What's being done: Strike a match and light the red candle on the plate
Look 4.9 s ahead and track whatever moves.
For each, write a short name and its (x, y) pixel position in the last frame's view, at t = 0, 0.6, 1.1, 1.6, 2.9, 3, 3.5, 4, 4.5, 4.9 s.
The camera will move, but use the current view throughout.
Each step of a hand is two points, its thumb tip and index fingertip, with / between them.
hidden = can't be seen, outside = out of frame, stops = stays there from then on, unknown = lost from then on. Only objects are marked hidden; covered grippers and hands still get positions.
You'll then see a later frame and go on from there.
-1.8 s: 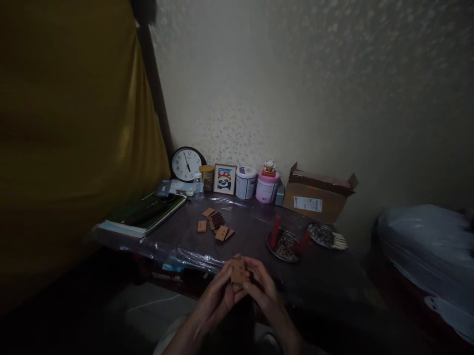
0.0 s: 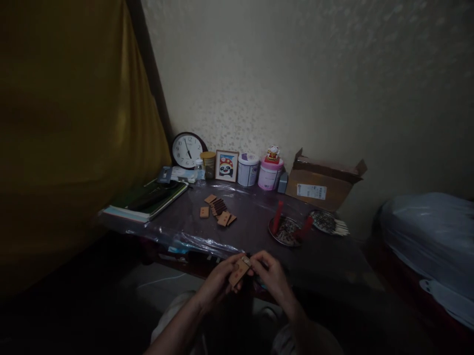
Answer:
small brown matchbox: (238, 272) (240, 275) (240, 277) (241, 278) (240, 280) (240, 279) (239, 273) (239, 271) (238, 263) (238, 259)
wooden matchstick: hidden hidden hidden hidden hidden hidden (248, 263) (253, 255) (251, 254) (255, 245)
left hand: (239, 266)/(245, 255) (242, 271)/(245, 255) (244, 272)/(247, 257) (244, 272)/(246, 257) (243, 274)/(247, 263) (242, 274)/(247, 263) (238, 270)/(244, 257) (238, 269)/(245, 255) (236, 260)/(240, 246) (237, 258)/(238, 246)
right hand: (251, 259)/(251, 265) (250, 262)/(245, 267) (250, 265)/(243, 271) (250, 268)/(245, 275) (250, 270)/(248, 278) (251, 269)/(249, 277) (253, 262)/(249, 260) (260, 253)/(262, 259) (251, 260)/(252, 254) (240, 273)/(244, 251)

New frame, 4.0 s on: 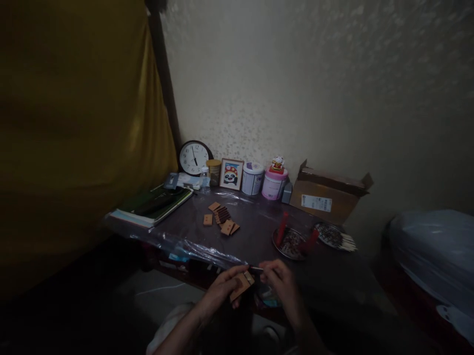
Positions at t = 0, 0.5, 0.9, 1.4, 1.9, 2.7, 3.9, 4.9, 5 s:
small brown matchbox: (242, 285) (241, 275) (241, 271) (241, 272) (247, 270) (244, 274) (252, 292) stops
wooden matchstick: (256, 268) (255, 267) (259, 257) (256, 260) (259, 265) (272, 265) (262, 287) stops
left hand: (241, 282)/(248, 268) (239, 273)/(244, 258) (240, 270)/(242, 257) (241, 268)/(241, 261) (245, 272)/(246, 259) (240, 274)/(244, 267) (246, 297)/(249, 283) (246, 308)/(249, 287) (247, 307)/(250, 288)
right hand: (264, 266)/(266, 273) (255, 274)/(255, 267) (243, 286)/(247, 263) (244, 284)/(248, 265) (257, 273)/(259, 262) (278, 264)/(276, 261) (274, 302)/(268, 294) (271, 304)/(264, 294) (270, 304)/(263, 293)

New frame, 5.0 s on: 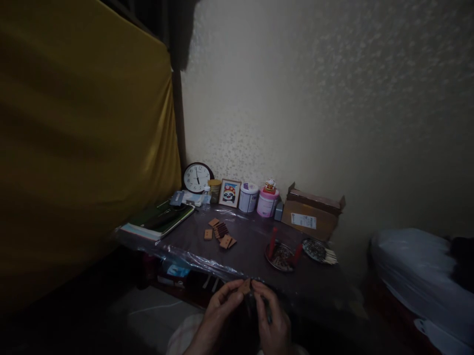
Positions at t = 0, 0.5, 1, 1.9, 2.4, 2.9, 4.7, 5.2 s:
small brown matchbox: (244, 288) (245, 287) (245, 286) (245, 282) (245, 279) (247, 278) (235, 282) (224, 289)
wooden matchstick: (251, 284) (251, 284) (250, 283) (252, 279) (252, 275) hidden hidden (286, 256)
left hand: (241, 295)/(243, 284) (242, 293)/(244, 282) (242, 292)/(243, 283) (240, 284)/(243, 279) (241, 283)/(241, 276) (242, 277)/(243, 273) (231, 279)/(234, 277) (215, 288)/(221, 283)
right hand: (258, 298)/(254, 289) (259, 297)/(253, 288) (259, 296)/(254, 287) (261, 289)/(256, 284) (261, 287)/(256, 281) (270, 277)/(265, 274) unknown

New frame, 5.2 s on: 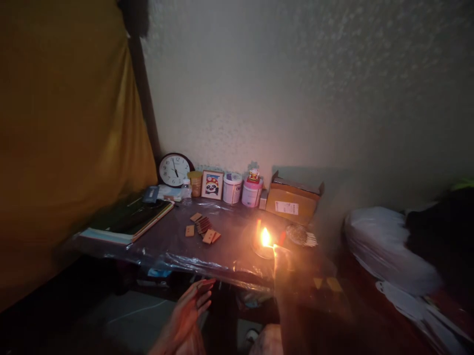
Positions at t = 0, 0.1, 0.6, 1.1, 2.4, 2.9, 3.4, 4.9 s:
wooden matchstick: (270, 246) (270, 245) (270, 242) (269, 236) (267, 223) (267, 220) stops
right hand: (283, 250)/(288, 243) (282, 249)/(286, 243) (277, 242)/(275, 243) (275, 237)/(275, 238) (272, 226)/(273, 227) (272, 222)/(272, 225) stops

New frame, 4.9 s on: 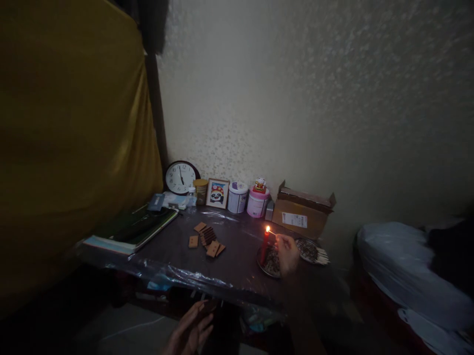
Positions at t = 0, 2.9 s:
right hand: (278, 235)/(278, 237) (327, 255)/(328, 258)

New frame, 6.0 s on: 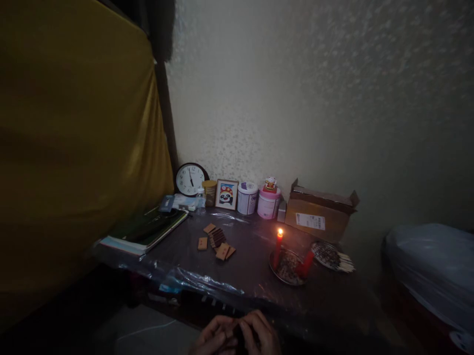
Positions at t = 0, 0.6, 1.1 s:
right hand: (244, 320)/(239, 333) (244, 321)/(240, 328) (238, 337)/(237, 322)

